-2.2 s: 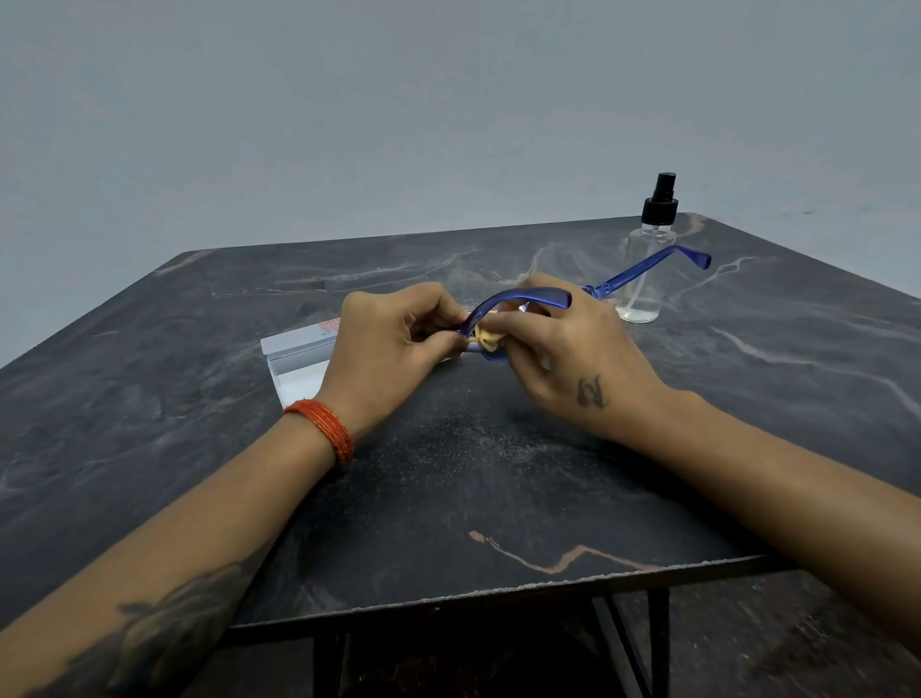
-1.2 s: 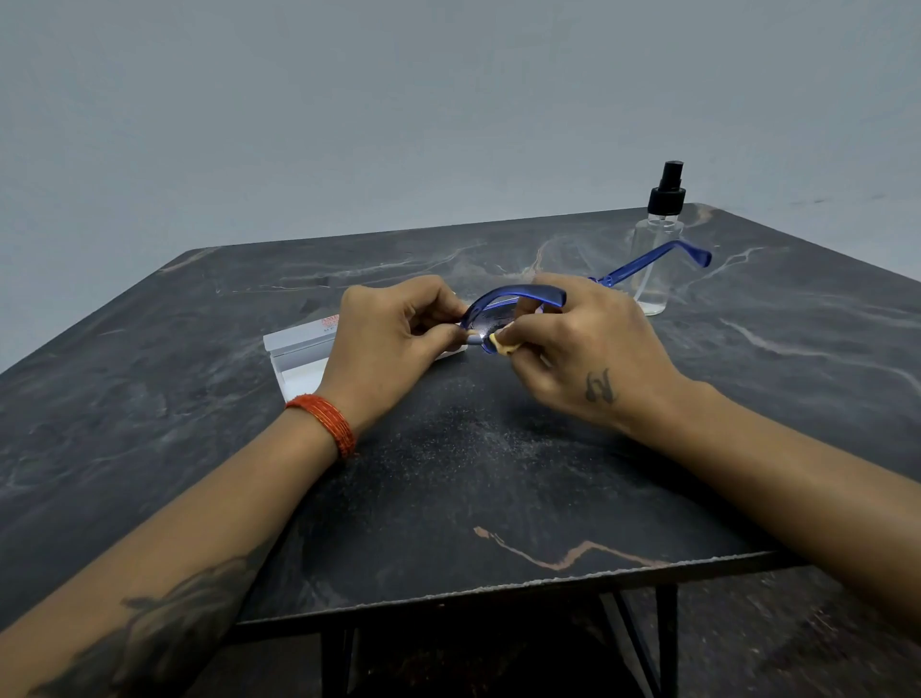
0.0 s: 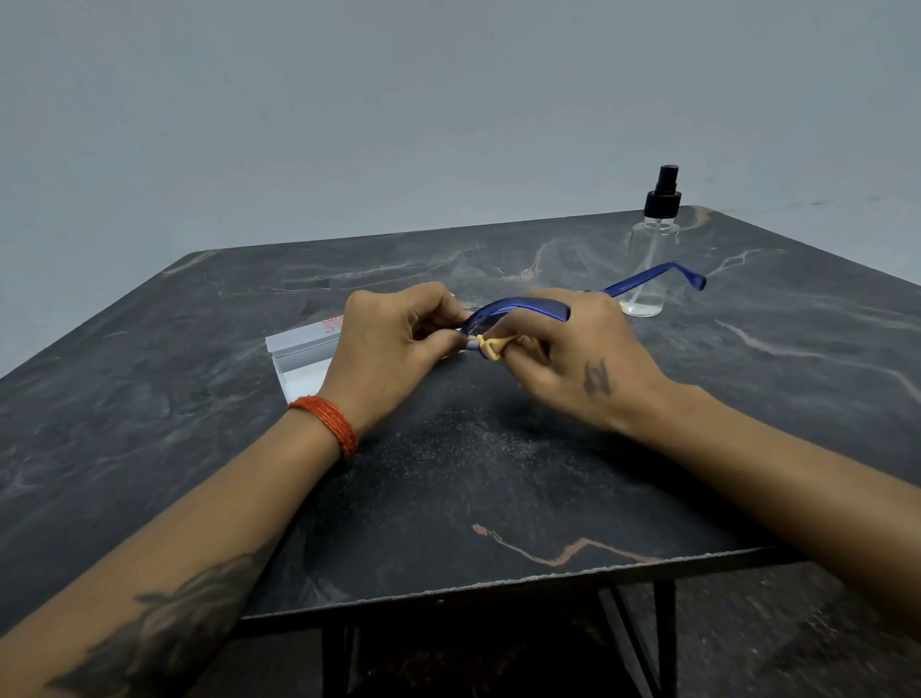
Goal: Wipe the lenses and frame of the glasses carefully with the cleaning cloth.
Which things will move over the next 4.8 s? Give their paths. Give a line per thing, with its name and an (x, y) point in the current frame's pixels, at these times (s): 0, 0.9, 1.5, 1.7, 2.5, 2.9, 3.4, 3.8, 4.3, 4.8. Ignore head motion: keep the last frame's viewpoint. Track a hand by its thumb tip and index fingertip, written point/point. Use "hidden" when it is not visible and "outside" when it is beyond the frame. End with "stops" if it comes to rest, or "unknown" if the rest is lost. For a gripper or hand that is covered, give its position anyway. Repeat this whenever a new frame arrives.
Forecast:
blue sunglasses: (531, 305) (531, 273) (530, 299) (531, 284) (530, 282) (528, 292) (527, 295) (528, 280) stops
yellow cleaning cloth: (492, 347) (509, 321) (512, 327) (502, 325) (489, 332) (498, 331) (490, 330) (502, 308) (509, 319) (495, 326)
right hand: (510, 334)/(505, 344) (528, 293)/(513, 289) (514, 325)/(516, 312) (501, 326)/(501, 304) (511, 322)/(488, 313) (525, 332)/(509, 337) (519, 334)/(493, 334) (527, 316)/(506, 315) (535, 333)/(516, 339) (525, 333)/(484, 329)

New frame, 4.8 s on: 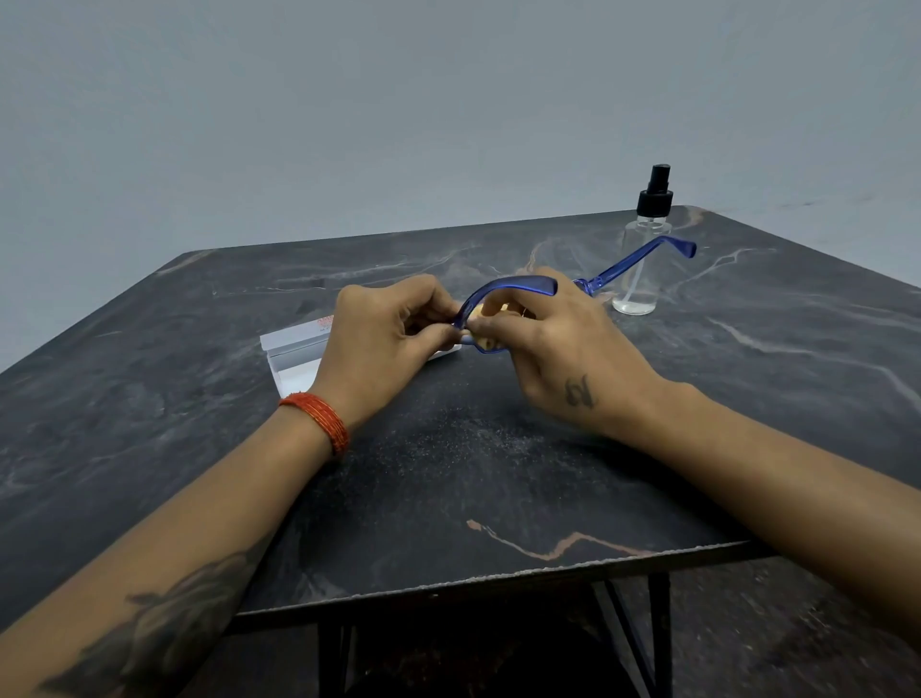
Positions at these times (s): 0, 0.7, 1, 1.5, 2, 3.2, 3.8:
right hand: (519, 332)/(479, 327) (519, 333)/(478, 320) (531, 342)/(506, 345) (514, 324)/(486, 323) (528, 329)/(521, 338) (513, 295)/(501, 284) (518, 331)/(501, 318)

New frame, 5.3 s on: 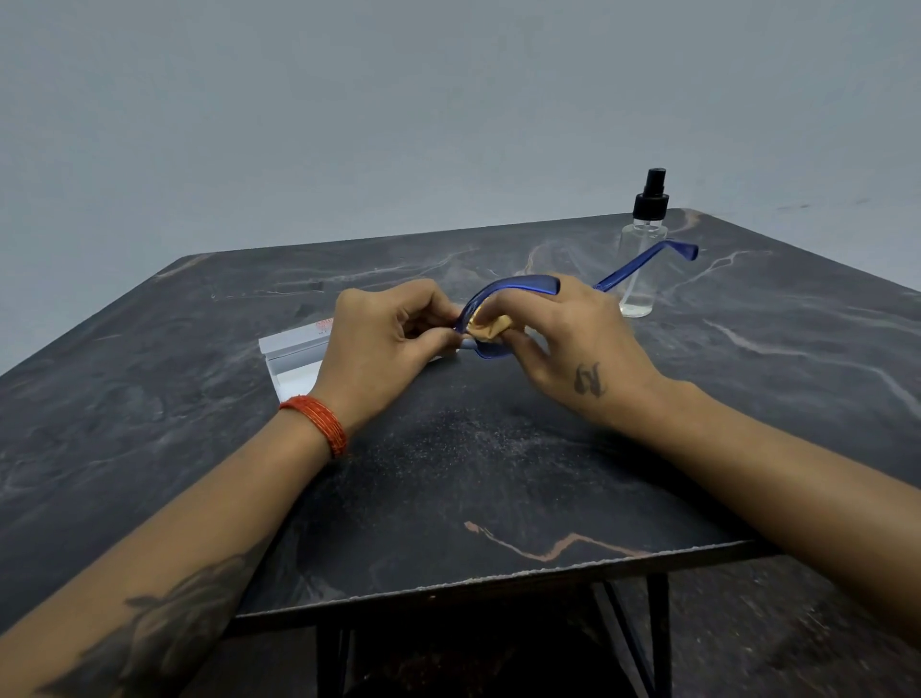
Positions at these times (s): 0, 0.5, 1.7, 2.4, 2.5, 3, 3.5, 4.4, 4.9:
blue sunglasses: (525, 284) (523, 283) (528, 288) (526, 293) (529, 298) (526, 288) (522, 292) (529, 302) (524, 296)
yellow cleaning cloth: (491, 328) (498, 320) (501, 315) (508, 319) (509, 323) (497, 330) (514, 330) (516, 321) (490, 344)
right hand: (512, 334)/(488, 318) (524, 331)/(506, 317) (524, 320)/(515, 310) (507, 316)/(508, 315) (509, 324)/(512, 323) (489, 327)/(489, 321) (515, 329)/(509, 330) (515, 318)/(525, 324) (491, 339)/(497, 338)

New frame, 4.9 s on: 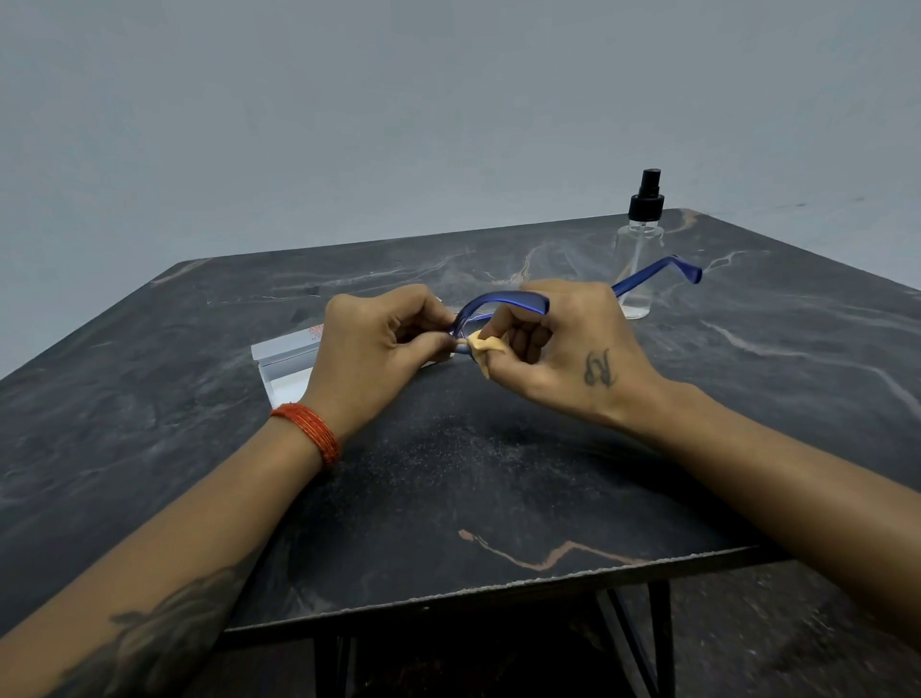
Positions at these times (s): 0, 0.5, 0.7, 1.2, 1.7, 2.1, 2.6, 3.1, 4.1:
blue sunglasses: (518, 299) (519, 277) (522, 293) (525, 292) (523, 305) (526, 291) (522, 300) (523, 293) (523, 304)
yellow cleaning cloth: (485, 348) (501, 322) (489, 334) (501, 320) (500, 342) (491, 326) (494, 341) (489, 333) (498, 341)
right hand: (486, 343)/(492, 342) (491, 324)/(491, 314) (481, 335)/(474, 323) (498, 322)/(498, 316) (497, 336)/(499, 338) (491, 326)/(483, 313) (490, 338)/(494, 334) (481, 324)/(480, 322) (488, 332)/(499, 342)

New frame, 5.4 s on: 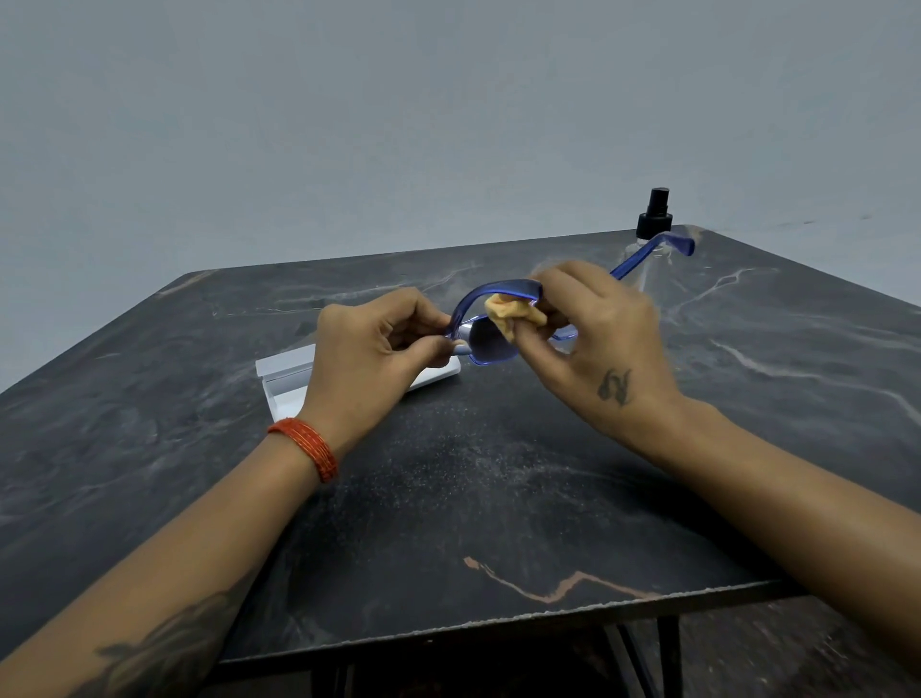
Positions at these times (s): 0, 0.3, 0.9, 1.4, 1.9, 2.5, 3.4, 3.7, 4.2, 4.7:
blue sunglasses: (517, 289) (526, 302) (530, 303) (533, 322) (531, 305) (542, 312) (525, 316) (532, 303) (529, 317) (528, 305)
yellow cleaning cloth: (512, 312) (494, 339) (510, 331) (498, 360) (500, 353) (516, 337) (541, 293) (506, 333) (515, 331) (498, 361)
left hand: (448, 340)/(448, 331) (454, 344)/(457, 332) (457, 347)/(461, 333) (465, 347)/(467, 331) (457, 343)/(460, 329) (466, 348)/(471, 335) (449, 346)/(454, 337) (457, 347)/(461, 335) stops
right hand: (513, 308)/(515, 304) (490, 336)/(493, 330) (508, 331)/(510, 324) (491, 354)/(504, 355) (495, 354)/(495, 345) (508, 330)/(522, 336) (539, 292)/(538, 283) (507, 329)/(496, 319) (541, 326)/(514, 321) (526, 353)/(491, 358)

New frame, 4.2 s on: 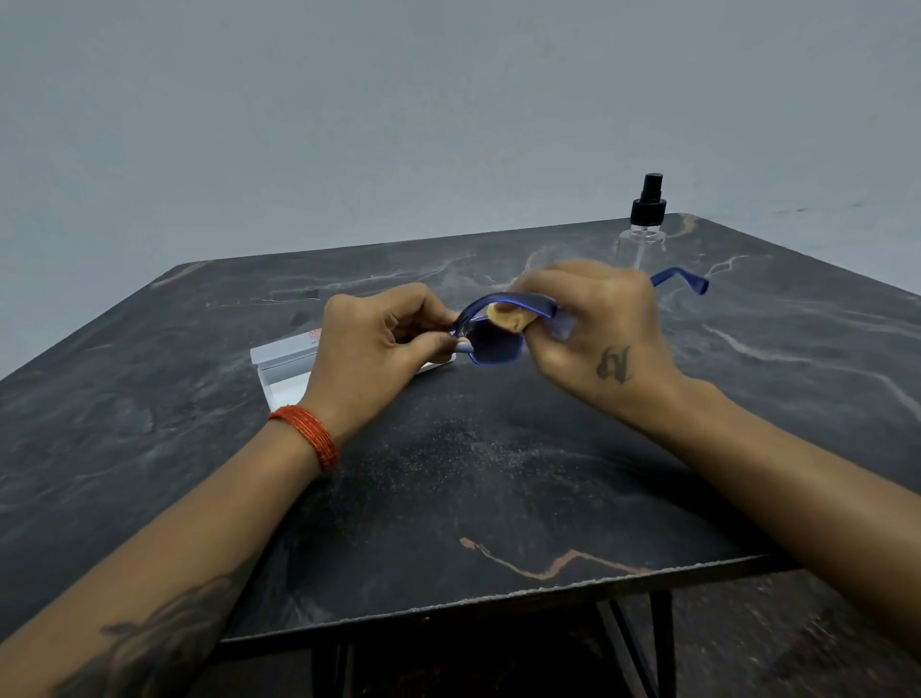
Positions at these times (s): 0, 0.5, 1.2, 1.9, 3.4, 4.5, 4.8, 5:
blue sunglasses: (524, 302) (522, 291) (520, 293) (525, 291) (558, 236) (551, 263) (515, 302) (543, 272)
yellow cleaning cloth: (509, 317) (494, 347) (487, 334) (490, 338) (491, 297) (520, 313) (520, 275) (504, 289)
left hand: (454, 334)/(454, 324) (456, 335)/(456, 318) (454, 333)/(455, 320) (454, 335)/(458, 321) (467, 316)/(486, 314) (478, 342)/(505, 344) stops
right hand: (535, 312)/(508, 307) (521, 339)/(487, 344) (520, 320)/(487, 326) (517, 322)/(492, 336) (526, 268)/(490, 261) (543, 301)/(514, 323) (545, 252)/(509, 269) (522, 294)/(485, 289)

